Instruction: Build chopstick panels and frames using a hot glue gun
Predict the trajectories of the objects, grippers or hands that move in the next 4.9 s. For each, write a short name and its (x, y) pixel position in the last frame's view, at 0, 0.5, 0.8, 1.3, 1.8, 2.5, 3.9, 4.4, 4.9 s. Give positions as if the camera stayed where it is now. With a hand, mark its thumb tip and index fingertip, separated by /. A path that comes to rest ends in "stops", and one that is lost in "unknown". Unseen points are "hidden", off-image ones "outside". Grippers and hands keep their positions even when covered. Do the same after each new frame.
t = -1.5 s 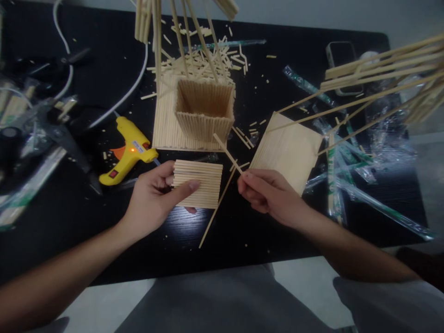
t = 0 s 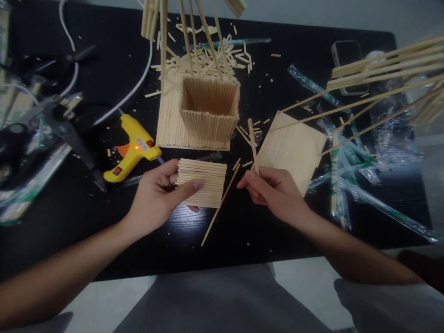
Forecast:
small chopstick panel: (201, 184) (201, 186) (205, 190) (205, 190) (221, 198) (227, 181) (265, 291) (259, 284) (267, 299)
short wooden chopstick piece: (254, 152) (226, 168) (227, 191) stops
clear and green plastic chopstick wrapper: (135, 180) (135, 180) (135, 180) (135, 180) (135, 180) (135, 180) (294, 184) hidden hidden
left hand: (205, 182)/(202, 175) (197, 173)/(198, 180) (206, 180)/(202, 185) (206, 181)/(203, 184) (212, 199)/(208, 200) (181, 164)/(184, 165) (272, 201)/(251, 212) (368, 208)/(353, 211) (309, 207)/(314, 214)
right hand: (242, 174)/(239, 188) (240, 181)/(235, 166) (244, 180)/(239, 187) (240, 183)/(237, 185) (233, 192)/(234, 195) (239, 190)/(239, 182) (260, 287)/(241, 268) (234, 226)/(221, 218) (264, 311)/(249, 274)

